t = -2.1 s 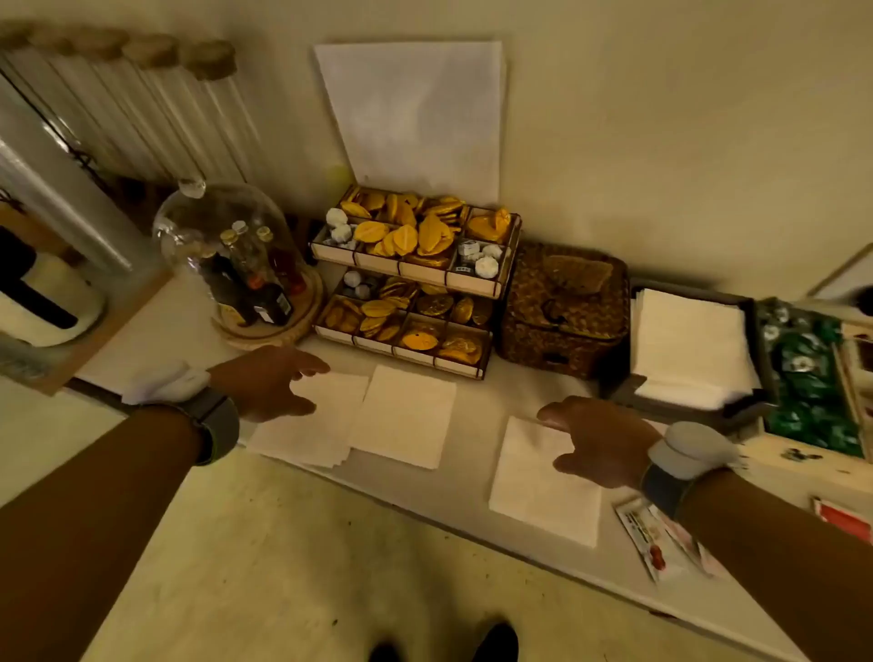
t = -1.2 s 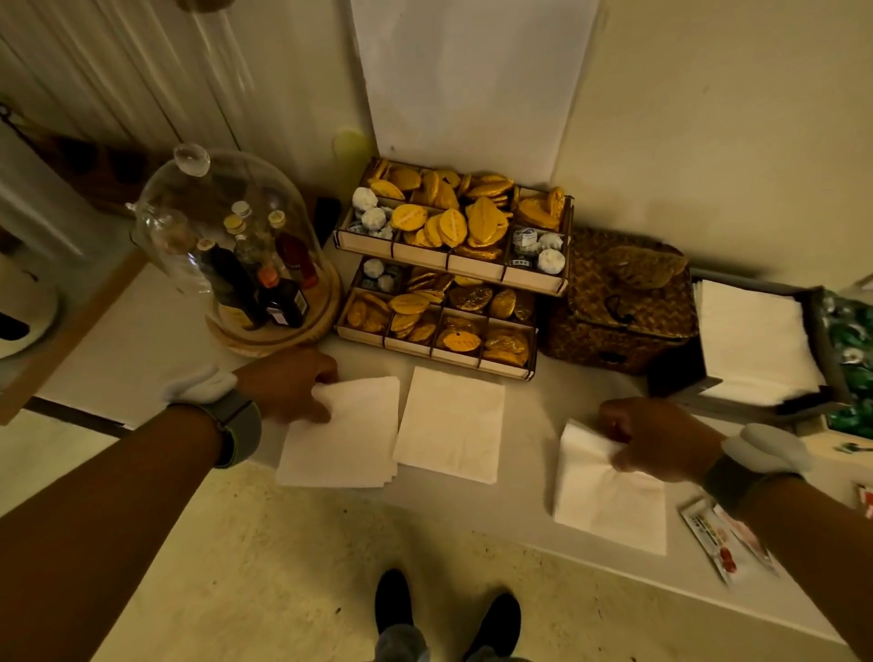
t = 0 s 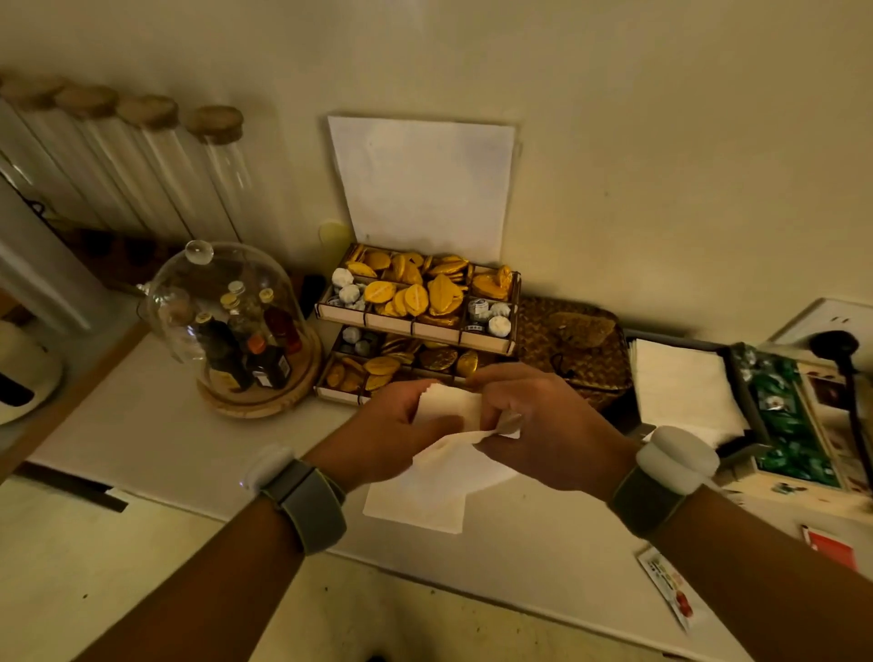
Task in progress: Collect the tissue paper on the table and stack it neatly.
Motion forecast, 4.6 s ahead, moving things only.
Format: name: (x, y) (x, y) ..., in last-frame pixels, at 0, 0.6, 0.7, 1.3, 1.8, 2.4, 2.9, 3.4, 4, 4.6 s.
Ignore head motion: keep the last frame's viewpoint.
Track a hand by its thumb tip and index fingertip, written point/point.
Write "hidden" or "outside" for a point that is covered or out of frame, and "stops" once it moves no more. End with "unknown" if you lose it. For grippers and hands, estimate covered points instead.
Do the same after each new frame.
white tissue paper stack: (464, 461) (432, 455) (425, 469) (420, 485) (430, 487) (497, 462) (506, 463) (533, 441) (524, 473) (593, 459)
left hand: (461, 419)/(464, 394) (401, 451)/(390, 421) (394, 451)/(385, 422) (411, 458)/(382, 410) (419, 483)/(417, 442) (490, 478)/(488, 443) (489, 476)/(487, 451) (520, 447)/(525, 413) (523, 486)/(517, 457) (569, 447)/(576, 415)
right hand: (475, 443)/(480, 435) (456, 442)/(471, 390) (446, 461)/(468, 405) (437, 486)/(460, 436) (452, 482)/(461, 469) (496, 480)/(504, 432) (507, 468)/(513, 431) (532, 445)/(540, 421) (522, 485)/(527, 456) (621, 459)/(626, 425)

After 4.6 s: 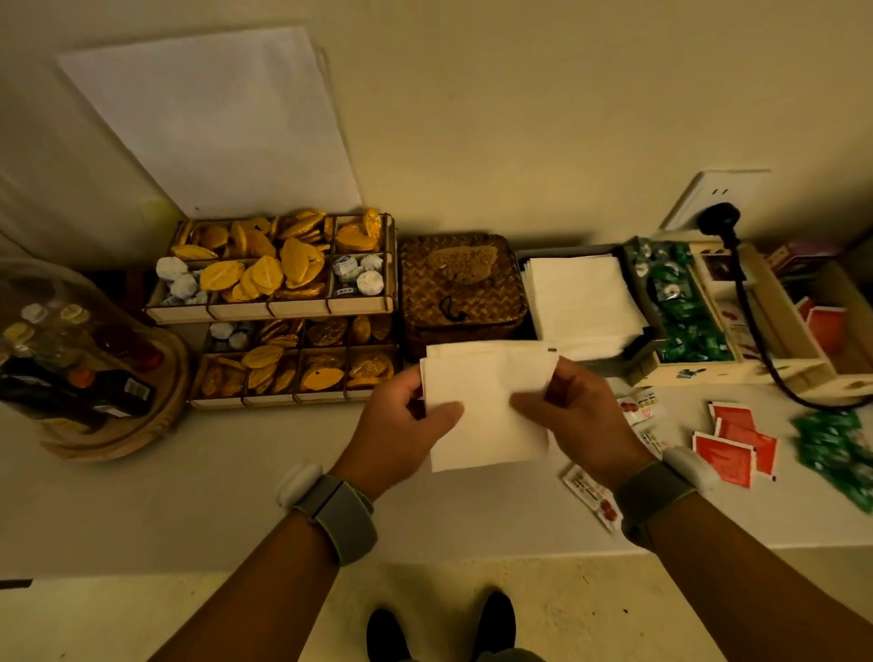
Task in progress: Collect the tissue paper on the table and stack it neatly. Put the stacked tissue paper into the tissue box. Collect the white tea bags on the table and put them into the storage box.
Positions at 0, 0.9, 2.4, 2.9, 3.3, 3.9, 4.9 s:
white tissue paper stack: (488, 404) (590, 291) (580, 289) stops
bunch of white tea bags: (595, 497) (595, 497) (595, 497) (614, 506) (628, 491) (632, 497) (845, 254)
bunch of white tea bags: (653, 440) (653, 440) (653, 440) (641, 444) (623, 436) hidden (822, 319)
left hand: (460, 399)/(457, 365) (561, 281)/(544, 244) (606, 490)/(606, 445) (612, 515)/(636, 478) (634, 495)/(655, 467) (603, 483)/(616, 468) (812, 261)/(795, 262)
right hand: (515, 397)/(515, 359) (615, 277)/(629, 262) (652, 455)/(670, 421) (622, 465)/(650, 411) (621, 443)/(633, 410) (642, 448)/(636, 401) (802, 335)/(818, 301)

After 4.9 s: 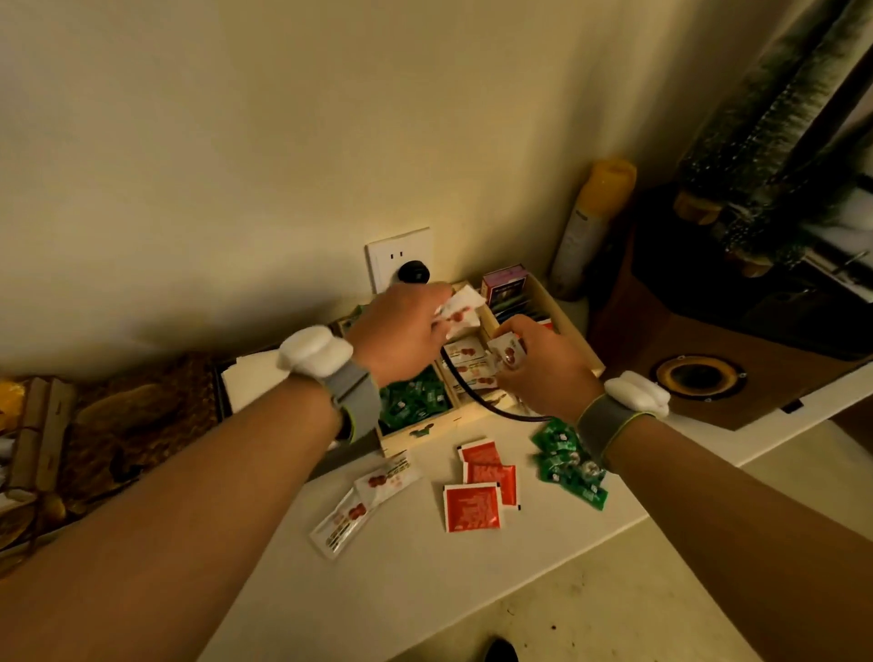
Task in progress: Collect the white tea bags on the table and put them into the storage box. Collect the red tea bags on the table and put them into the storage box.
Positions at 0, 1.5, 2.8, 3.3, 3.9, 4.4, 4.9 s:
bunch of white tea bags: (460, 308) (469, 367) stops
white tea bag: (341, 523) (341, 523) (360, 512) (443, 366) (473, 360) hidden hidden
white tea bag: (387, 479) (387, 479) (383, 510) (479, 389) (490, 365) (486, 371) (486, 371)
left hand: (449, 316)/(437, 320) (363, 418)/(362, 403) (352, 508)/(359, 500) (430, 365)/(442, 362) (462, 313)/(469, 294) (494, 386)/(491, 369) (482, 497)/(487, 453)
right hand: (491, 373)/(493, 338) (386, 438)/(382, 397) (389, 504)/(390, 496) (479, 401)/(477, 387) (482, 346)/(473, 323) (495, 362)/(489, 340) (506, 410)/(502, 398)

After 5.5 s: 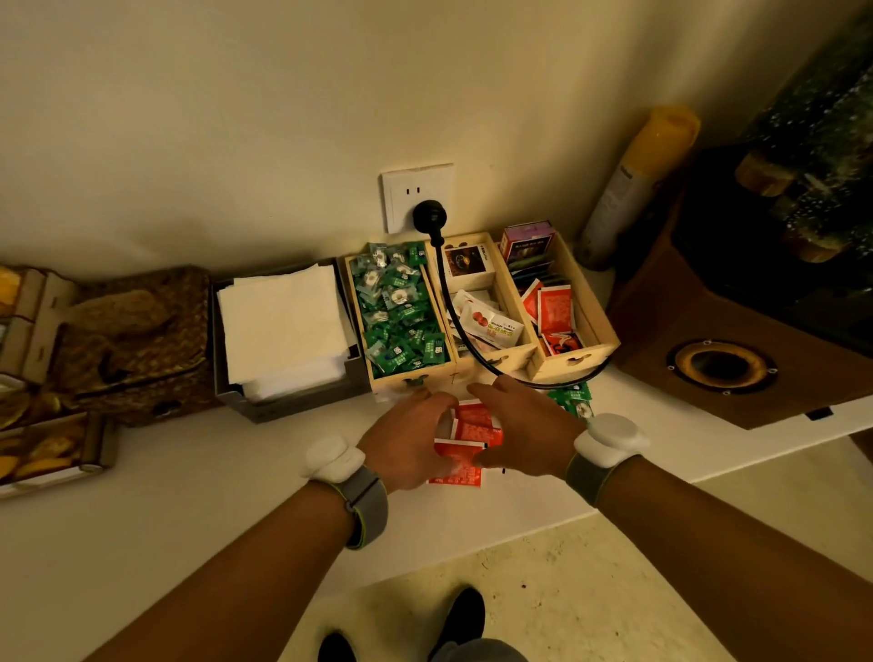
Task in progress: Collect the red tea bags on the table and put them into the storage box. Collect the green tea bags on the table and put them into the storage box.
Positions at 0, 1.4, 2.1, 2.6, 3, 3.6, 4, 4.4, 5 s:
bunch of red tea bags: (467, 442) (455, 436) (475, 405) (561, 304) (568, 311) (566, 319) stops
bunch of green tea bags: (573, 400) (573, 400) (573, 400) (573, 400) (573, 400) (573, 400) (579, 432) stops
left hand: (464, 460)/(461, 407) (457, 448)/(454, 430) (479, 417)/(477, 398) (566, 309)/(563, 295) (577, 308)/(581, 296) (553, 368)/(558, 338) (560, 437)/(567, 410) (564, 458)/(584, 407) (567, 448)/(583, 420)
right hand: (468, 459)/(465, 388) (465, 449)/(451, 416) (471, 419)/(471, 394) (563, 313)/(563, 297) (591, 317)/(577, 276) (597, 358)/(585, 339) (586, 421)/(588, 392) (565, 479)/(578, 382) (572, 455)/(567, 409)

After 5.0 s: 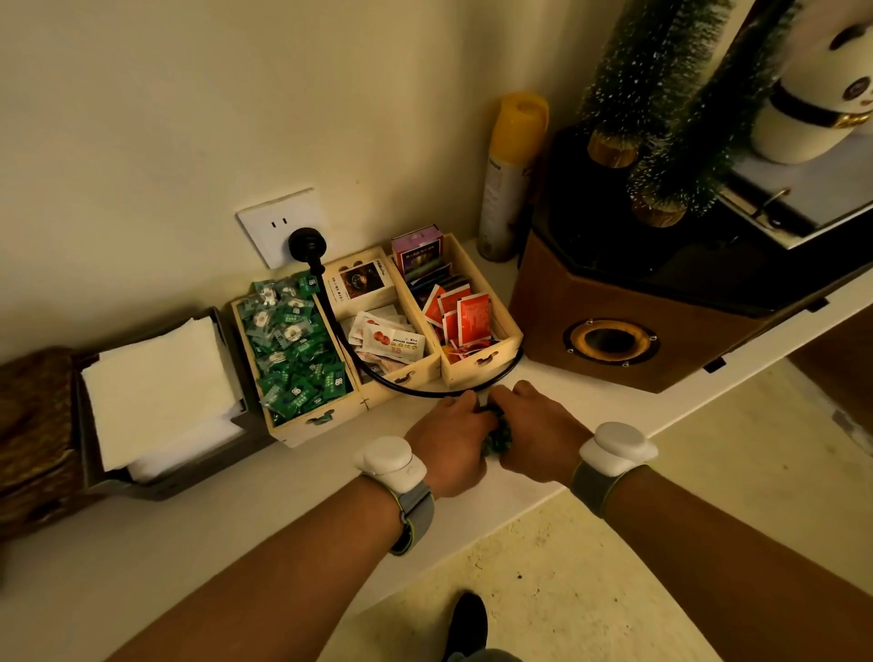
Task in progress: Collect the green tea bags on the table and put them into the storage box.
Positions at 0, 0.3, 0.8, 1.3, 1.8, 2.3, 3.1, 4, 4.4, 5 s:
bunch of green tea bags: (495, 431) (475, 440) (435, 456) (411, 463) (381, 484) (353, 508) (286, 445) (248, 335) (249, 363) (249, 363)
left hand: (488, 450)/(503, 417) (471, 453)/(485, 427) (415, 461)/(422, 448) (381, 472)/(392, 465) (360, 495)/(372, 491) (328, 507)/(337, 504) (284, 448)/(292, 443) (268, 345)/(278, 325) (255, 346)/(274, 313) (299, 393)/(311, 362)
right hand: (498, 455)/(486, 409) (474, 456)/(465, 415) (460, 447)/(454, 432) (447, 462)/(439, 445) (414, 483)/(405, 465) (406, 492)/(395, 480) (362, 440)/(346, 424) (294, 350)/(285, 326) (282, 354)/(271, 313) (321, 398)/(317, 360)

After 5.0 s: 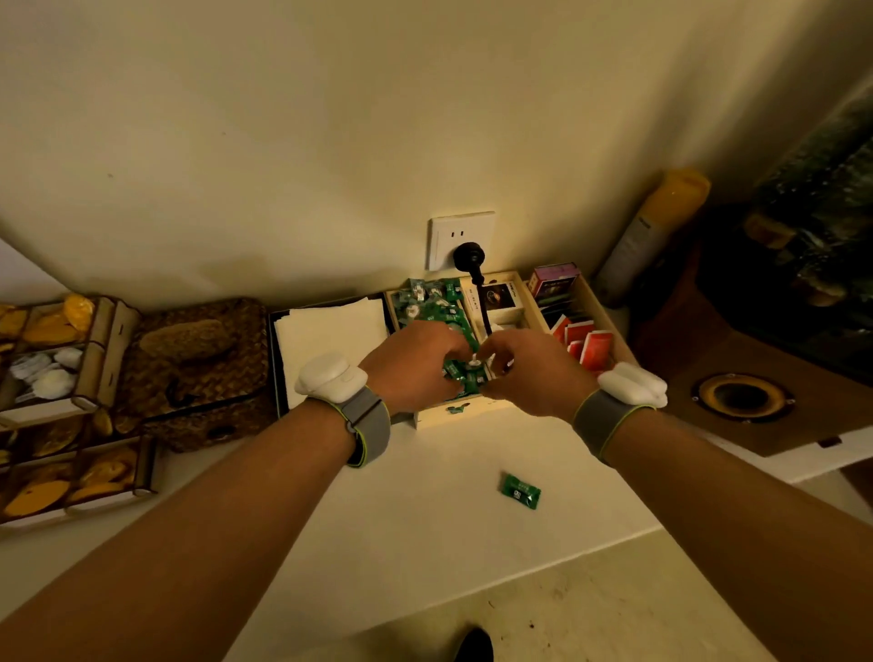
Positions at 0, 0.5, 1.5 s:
single green tea bag: (520, 490) (520, 490) (483, 410)
left hand: (462, 380)/(473, 356) (518, 476)/(521, 449) (483, 407)/(481, 408)
right hand: (478, 389)/(475, 356) (536, 480)/(532, 447) (484, 414)/(484, 406)

